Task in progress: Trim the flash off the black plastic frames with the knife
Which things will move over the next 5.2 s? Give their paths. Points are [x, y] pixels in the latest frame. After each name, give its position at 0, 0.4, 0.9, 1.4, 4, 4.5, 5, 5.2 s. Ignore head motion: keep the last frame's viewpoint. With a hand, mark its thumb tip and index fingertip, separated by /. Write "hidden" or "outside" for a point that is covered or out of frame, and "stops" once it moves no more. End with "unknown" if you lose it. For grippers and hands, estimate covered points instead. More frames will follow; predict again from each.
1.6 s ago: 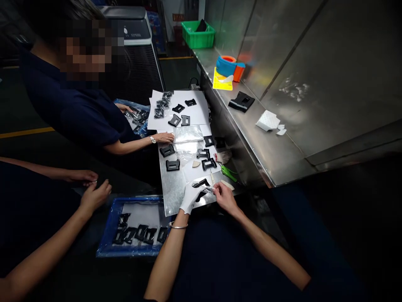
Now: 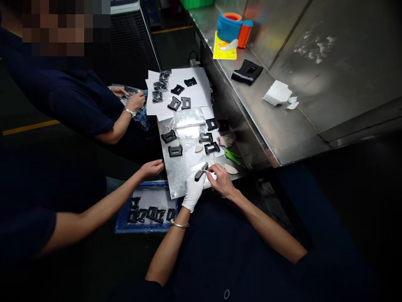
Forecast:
black plastic frame in clear bag: [202, 172] [205, 172] [201, 177] [202, 171] [161, 183] [149, 178] [137, 191] [139, 191]
left hand: [206, 172]/[205, 172] [208, 175]/[207, 173] [198, 170]/[202, 170] [203, 175]/[202, 174] [160, 186]/[171, 192] [153, 180]/[154, 183] [148, 195]/[146, 198] [149, 199]/[147, 202]
right hand: [208, 172]/[208, 172] [210, 174]/[207, 176] [207, 177]/[205, 180] [207, 179]/[205, 183] [175, 187]/[177, 191] [161, 188]/[169, 190] [145, 190]/[145, 192] [151, 193]/[148, 196]

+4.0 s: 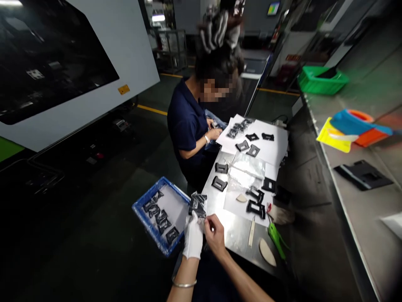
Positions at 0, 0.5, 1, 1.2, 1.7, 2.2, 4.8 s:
black plastic frame in clear bag: [199, 206] [193, 193] [179, 196] [180, 197] [175, 207] [172, 226] [154, 193]
left hand: [197, 208]/[200, 220] [195, 198]/[193, 200] [182, 206]/[180, 206] [180, 210]/[178, 210] [179, 210]/[177, 213] [177, 217]/[179, 216] [155, 230]/[158, 230]
right hand: [207, 219]/[205, 225] [194, 209]/[197, 215] [184, 199]/[183, 201] [185, 205]/[182, 206] [184, 209]/[184, 208] [176, 214]/[183, 217] [170, 236]/[169, 235]

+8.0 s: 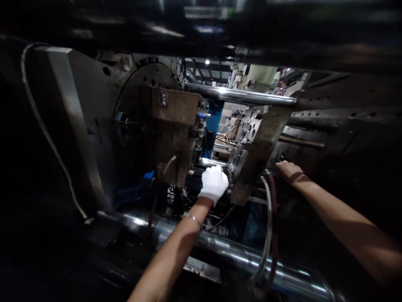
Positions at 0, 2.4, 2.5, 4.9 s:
left hand: [221, 174]/[219, 174] outside outside unknown
right hand: [282, 168]/[279, 171] outside outside unknown

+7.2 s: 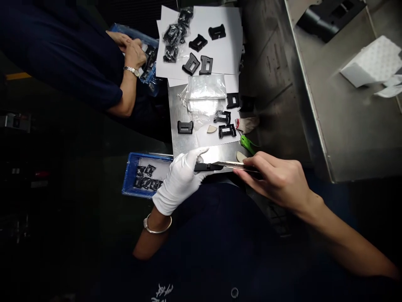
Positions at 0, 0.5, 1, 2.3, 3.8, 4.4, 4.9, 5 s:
black plastic frame: [208, 167] [206, 169] [207, 166] [208, 162] [220, 172] [223, 172] [216, 167] [211, 168]
metal utility knife: [234, 165] [233, 167] [231, 164] [231, 167] [244, 157] [238, 155] [241, 149] [249, 147]
left hand: [212, 169]/[206, 148] [214, 173]/[205, 151] [215, 170]/[205, 149] [214, 166]/[206, 146] [222, 175]/[219, 165] [222, 173]/[224, 162] [224, 172]/[217, 164] [220, 172]/[214, 169]
right hand: [240, 171]/[248, 169] [238, 173]/[247, 170] [238, 169]/[249, 168] [239, 172]/[249, 171] [230, 174]/[243, 162] [224, 172]/[238, 162] [238, 154]/[242, 158] [243, 150]/[248, 157]

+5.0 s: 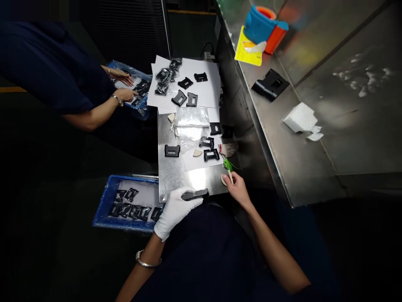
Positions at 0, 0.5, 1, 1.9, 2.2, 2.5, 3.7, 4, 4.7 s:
black plastic frame: [195, 195] [187, 190] [186, 177] [200, 175] stops
metal utility knife: [229, 172] [232, 144] [229, 152] [218, 179] [209, 188] [207, 189] [209, 186] [207, 186] [206, 186]
dirty cloth glove with red cuff: [229, 149] [229, 149] [226, 153] [216, 169] [206, 177] [204, 181] [202, 183] [201, 182] [200, 179]
left hand: [203, 198]/[198, 195] [195, 190]/[193, 192] [192, 178]/[190, 179] [204, 175]/[199, 174] [200, 175]/[197, 179] [200, 176]/[197, 180] [199, 178]/[201, 177] stops
right hand: [224, 175]/[229, 182] [229, 147]/[229, 143] unknown

